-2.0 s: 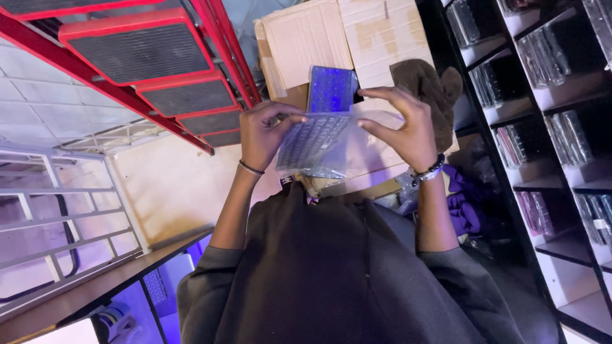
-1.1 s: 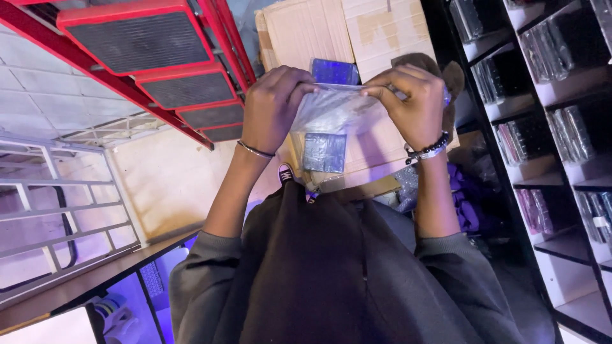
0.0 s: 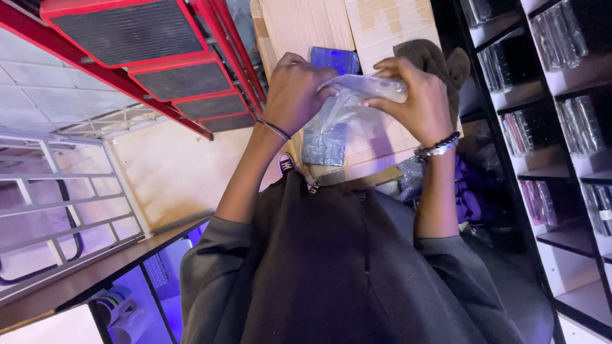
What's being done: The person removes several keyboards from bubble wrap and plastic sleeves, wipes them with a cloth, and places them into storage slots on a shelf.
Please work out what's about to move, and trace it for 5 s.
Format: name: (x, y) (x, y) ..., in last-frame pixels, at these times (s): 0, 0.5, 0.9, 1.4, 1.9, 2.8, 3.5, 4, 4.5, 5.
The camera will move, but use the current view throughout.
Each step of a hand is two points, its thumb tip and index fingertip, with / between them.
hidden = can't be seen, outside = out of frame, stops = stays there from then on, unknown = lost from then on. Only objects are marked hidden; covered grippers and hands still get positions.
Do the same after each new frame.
black keyboard with white lettering in clear plastic sleeve: (352, 107) (351, 106) (352, 115) (352, 101) (350, 135) (374, 118) (364, 124) (340, 112) (349, 121) (306, 82)
left hand: (341, 96)/(335, 82) (325, 98)/(332, 93) (287, 102)/(282, 92) (294, 98)/(293, 94) (390, 93)/(432, 73) (371, 119)/(388, 44) (369, 101)/(367, 102) (352, 118)/(359, 121) (317, 108)/(312, 113) (344, 114)/(351, 102)
right hand: (361, 107)/(378, 68) (347, 76)/(348, 79) (456, 124)/(452, 78) (424, 93)/(424, 107) (384, 105)/(383, 104) (408, 96)/(412, 90) (391, 108)/(395, 94) (380, 118)/(377, 107) (384, 117)/(380, 109) (354, 140)/(350, 132)

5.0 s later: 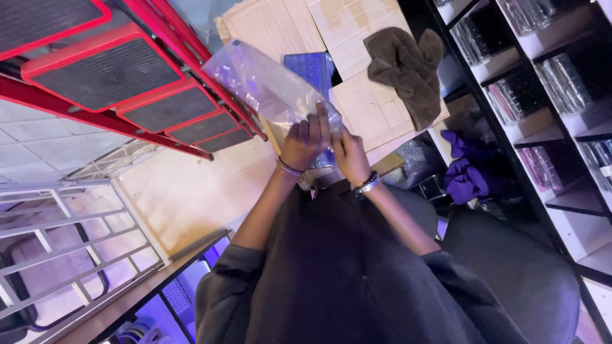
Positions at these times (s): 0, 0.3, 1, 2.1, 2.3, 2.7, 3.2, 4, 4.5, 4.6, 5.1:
black keyboard with white lettering in clear plastic sleeve: (275, 91) (295, 79) (320, 114) (400, 134) (443, 149) (517, 199) outside outside outside outside outside
left hand: (316, 116)/(321, 103) (333, 137)/(331, 112) (264, 131)/(269, 123) (322, 106)/(324, 107) (359, 129)/(359, 133) (444, 158)/(445, 159) (537, 167)/(533, 169) (524, 163)/(523, 157) (455, 169)/(458, 167) (430, 181)/(434, 180) (346, 168)/(353, 167)
right hand: (335, 138)/(330, 131) (329, 148)/(334, 130) (376, 112)/(385, 74) (438, 151)/(430, 153) (450, 190)/(441, 191) (444, 261)/(460, 256) (496, 242)/(509, 244) (540, 182)/(557, 187) (537, 176)/(541, 178) (538, 172)/(535, 182) (551, 153)/(550, 165)

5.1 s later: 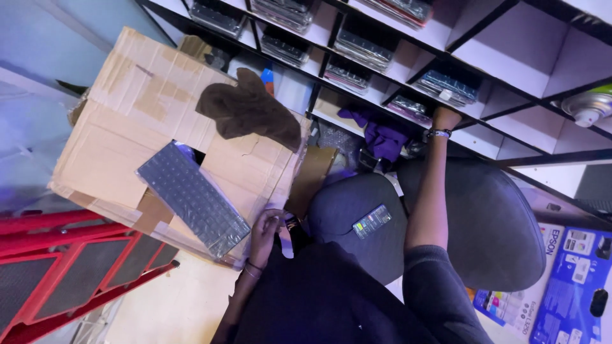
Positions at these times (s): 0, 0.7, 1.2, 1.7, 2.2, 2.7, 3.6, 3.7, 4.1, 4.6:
black keyboard with white lettering in clear plastic sleeve: (411, 106) (391, 107) (390, 94) stops
dark keyboard with silver back in clear plastic sleeve: (193, 198) (193, 198) (191, 179) (186, 175) (240, 188) (254, 177) (253, 183) (252, 183) (247, 186) (252, 185)
left hand: (275, 217)/(280, 212) (231, 224)/(234, 219) (213, 188)/(179, 191) (195, 167)/(184, 164) (254, 199)/(244, 189) (215, 167)/(201, 158) (207, 187)/(198, 176) (205, 185)/(198, 177) (196, 202)/(201, 196) (201, 214)/(210, 205)
right hand: (420, 95)/(428, 102) (442, 90)/(447, 96) (424, 96)/(436, 93) (292, 168)/(283, 167) (286, 162)/(300, 135) (305, 142)/(307, 130) (291, 138)/(289, 121) (292, 134)/(289, 122) (295, 146)/(296, 146) (327, 155)/(320, 152)

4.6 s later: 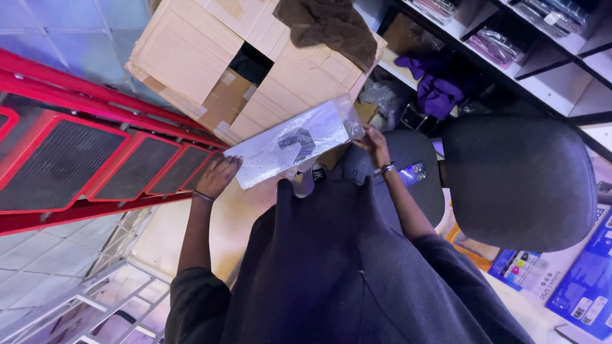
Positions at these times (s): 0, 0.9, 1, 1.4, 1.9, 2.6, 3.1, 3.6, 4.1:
dark keyboard with silver back in clear plastic sleeve: (291, 145) (288, 147) (286, 148) (280, 149) (280, 146) (341, 78) (354, 93) (395, 126) (432, 145)
left hand: (231, 169)/(241, 161) (234, 175)/(243, 167) (235, 175)/(244, 167) (237, 174)/(245, 167) (232, 170)/(240, 165) (296, 139)/(286, 120) (323, 138)/(314, 117) (355, 147)/(355, 134) (379, 168)/(380, 152)
right hand: (369, 127)/(361, 122) (337, 107)/(344, 102) (335, 106)/(338, 99) (324, 120)/(322, 108) (323, 128)/(318, 118) (328, 146)/(333, 141) (330, 161)/(338, 145) (357, 174)/(379, 154) (382, 183)/(412, 172)

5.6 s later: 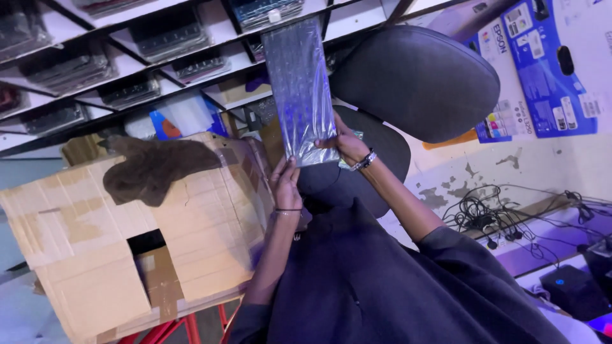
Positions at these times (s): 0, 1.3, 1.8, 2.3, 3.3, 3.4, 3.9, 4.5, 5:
dark keyboard with silver back in clear plastic sleeve: (300, 93) (288, 55) (285, 45) hidden hidden hidden hidden hidden hidden
black wired earphones: hidden hidden hidden hidden hidden hidden hidden (289, 155) (371, 76)
left hand: (295, 156)/(288, 150) (274, 59)/(271, 61) (272, 63)/(276, 54) (274, 82)/(267, 81) (239, 261)/(231, 246) (237, 243)/(228, 230) (252, 223)/(241, 211) (280, 164)/(275, 152) (263, 158)/(264, 147)
right hand: (311, 145)/(321, 102) (293, 34)/(289, 24) (297, 21)/(295, 19) unknown

